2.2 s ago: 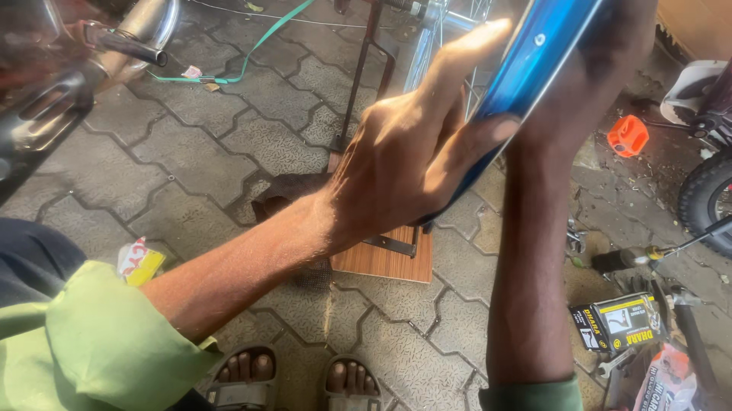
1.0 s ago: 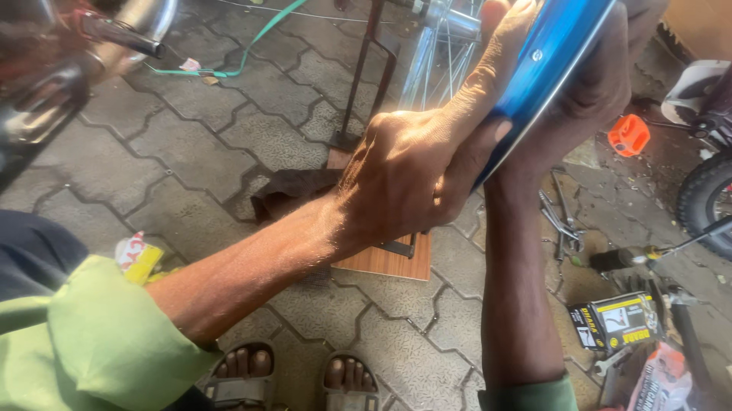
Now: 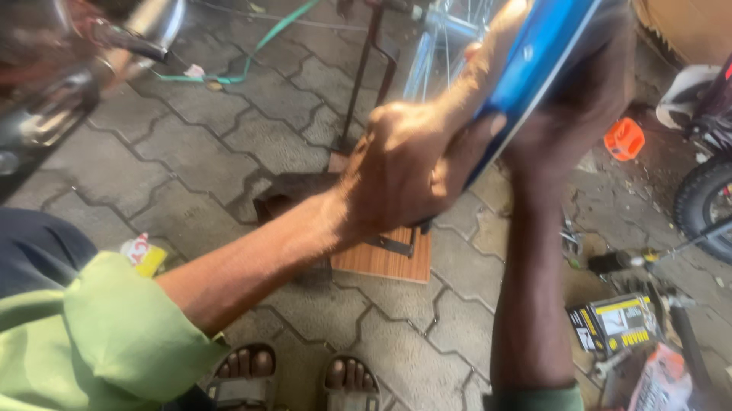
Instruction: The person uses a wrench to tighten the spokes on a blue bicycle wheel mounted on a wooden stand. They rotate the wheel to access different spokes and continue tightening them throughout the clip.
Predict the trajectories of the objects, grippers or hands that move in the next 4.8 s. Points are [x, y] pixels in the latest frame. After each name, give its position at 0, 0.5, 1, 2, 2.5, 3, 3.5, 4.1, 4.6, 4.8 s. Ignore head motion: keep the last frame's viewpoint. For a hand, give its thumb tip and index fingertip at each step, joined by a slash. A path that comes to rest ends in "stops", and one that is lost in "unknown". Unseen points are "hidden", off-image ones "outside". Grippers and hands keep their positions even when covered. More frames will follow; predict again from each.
blue bicycle wheel: [517, 71] [515, 79] [526, 69] [512, 77] [511, 82] [498, 94] [464, 151] [433, 174] stops
small round metal spoke wrench: hidden hidden hidden hidden hidden hidden outside [395, 380] [351, 352] [332, 305]
black smartphone: hidden hidden hidden hidden hidden hidden hidden hidden outside [248, 291]
left hand: [487, 116]/[484, 32] [474, 127]/[474, 50] [499, 89]/[508, 7] [476, 132]/[487, 70] [475, 133]/[492, 74] [477, 122]/[487, 53] [453, 162]/[467, 141] [351, 164]/[366, 154] [237, 120]/[271, 117] [269, 112]/[299, 129]
right hand: [500, 33]/[543, 37] [524, 75]/[525, 51] [518, 49]/[534, 16] [519, 41]/[542, 20] [534, 36]/[536, 26] [516, 44]/[516, 53] [478, 367]/[456, 369] outside [333, 386]/[340, 355] [310, 321]/[315, 307]

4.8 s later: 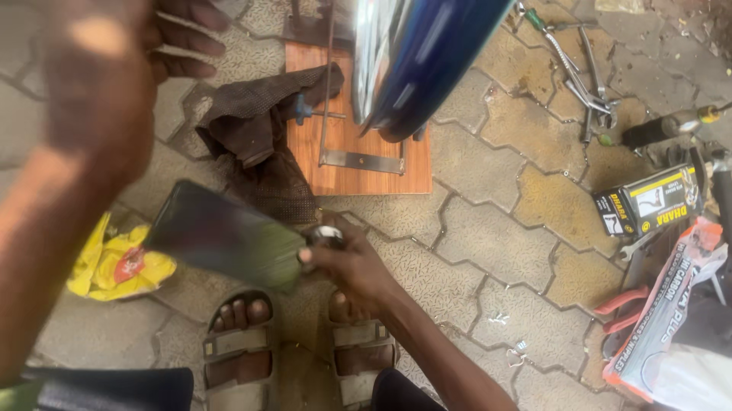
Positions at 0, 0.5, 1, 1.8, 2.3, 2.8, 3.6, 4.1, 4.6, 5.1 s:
blue bicycle wheel: [417, 59] [413, 34] [400, 45] [392, 47] [389, 57] [381, 59] [406, 53] [406, 86] [350, 54] [324, 15]
small round metal spoke wrench: [327, 234] [287, 211] [411, 210] [424, 204] [426, 175] [425, 183] [421, 191] [417, 193] [415, 197] [417, 188]
black smartphone: [229, 236] [279, 216] hidden hidden hidden hidden hidden [273, 211] stops
left hand: outside/[207, 12] [342, 78]/[346, 32] [385, 120]/[351, 91] [395, 111]/[369, 115] [365, 130]/[371, 128] [353, 143]/[368, 132] [416, 88]/[415, 82] [363, 144]/[385, 119] [338, 152]/[348, 150] [321, 152]/[338, 140]
right hand: [305, 255]/[310, 239] [277, 216]/[279, 188] [402, 213]/[393, 209] [414, 203]/[407, 205] [415, 179]/[408, 184] [414, 184]/[408, 185] [410, 194]/[404, 192] [405, 197]/[402, 196] [404, 200]/[397, 199] [416, 190]/[399, 193]

